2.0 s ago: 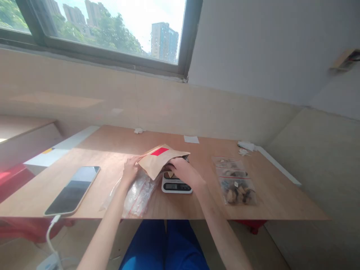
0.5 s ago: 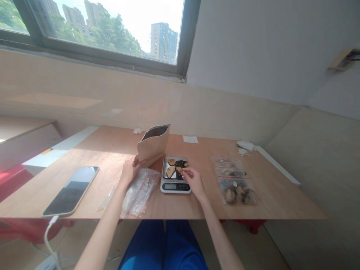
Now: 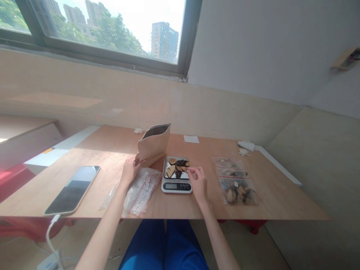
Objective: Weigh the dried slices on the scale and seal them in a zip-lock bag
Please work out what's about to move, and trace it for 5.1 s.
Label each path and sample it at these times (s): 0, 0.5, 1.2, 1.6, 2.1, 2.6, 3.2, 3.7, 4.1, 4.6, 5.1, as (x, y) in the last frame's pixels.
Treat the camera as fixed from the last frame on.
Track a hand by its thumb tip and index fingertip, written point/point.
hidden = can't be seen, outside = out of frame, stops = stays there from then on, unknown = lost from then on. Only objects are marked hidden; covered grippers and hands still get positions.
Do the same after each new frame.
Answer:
clear zip-lock bag: (142, 191) (142, 191) (140, 192) (139, 188) (158, 183) (147, 191) (156, 179) (156, 178) (161, 176) (161, 177) (157, 174)
pile of dried slices: (177, 167) (177, 167) (177, 167) (177, 167) (177, 167) (177, 167) (177, 167) (177, 167) (177, 165) (169, 170) (174, 167)
narrow dark dried slice: (185, 169) (199, 178) (200, 178) (200, 175) stops
left hand: (143, 159)/(142, 162) (132, 159)/(130, 157) (139, 183)/(136, 188) (136, 189)/(135, 191) (160, 192)/(158, 190) (141, 183)/(141, 181) (155, 168)/(154, 163) (154, 170)/(153, 167) (159, 168)/(158, 168) (157, 168)/(156, 168) (152, 168)/(150, 168)
right hand: (190, 171)/(187, 170) (204, 180)/(201, 182) (206, 179)/(203, 181) (203, 177)/(198, 173) (161, 187)/(159, 202) (171, 188)/(166, 201) (183, 170)/(183, 161) (189, 167)/(185, 162) (174, 161)/(170, 160) (167, 169)/(162, 166) (180, 166)/(180, 163)

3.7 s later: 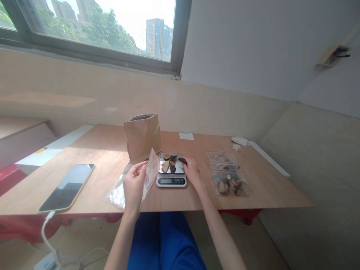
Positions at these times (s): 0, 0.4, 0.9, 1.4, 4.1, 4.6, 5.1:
clear zip-lock bag: (149, 173) (154, 170) (155, 171) (151, 169) (159, 172) (156, 173) (153, 174)
pile of dried slices: (172, 163) (169, 159) (162, 165) (168, 163) (160, 175) (158, 174) (155, 173)
left hand: (147, 165)/(147, 163) (153, 164)/(153, 164) (151, 163)/(150, 164) (146, 163)/(144, 164) (156, 172)/(154, 170) unknown
right hand: (183, 163)/(179, 158) (167, 156)/(163, 156) (161, 164)/(156, 162) (174, 161)/(174, 159) (161, 172)/(165, 179) (160, 159)/(159, 166) (158, 163)/(154, 164)

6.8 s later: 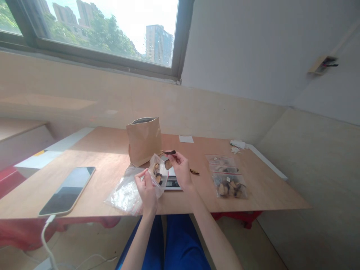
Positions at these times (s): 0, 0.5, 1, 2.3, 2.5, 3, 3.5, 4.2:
clear zip-lock bag: (158, 175) (158, 174) (156, 176) (174, 201) (170, 199) (170, 197) (167, 198) (166, 199)
pile of dried slices: (157, 174) (159, 173) (158, 178) (173, 203) (170, 203) (171, 201) (168, 203) (167, 203)
left hand: (148, 172)/(147, 172) (146, 173)/(144, 173) (144, 173)/(142, 174) (159, 184)/(160, 186) (154, 181)/(155, 186) (153, 184)/(156, 185) (145, 185)/(147, 183) (144, 184)/(147, 184)
right hand: (169, 154)/(165, 152) (165, 168)/(162, 171) (171, 174)/(172, 170) (190, 187)/(180, 190) (187, 191)/(182, 192) (191, 182)/(186, 180) (193, 184)/(183, 181) (193, 183)/(183, 183)

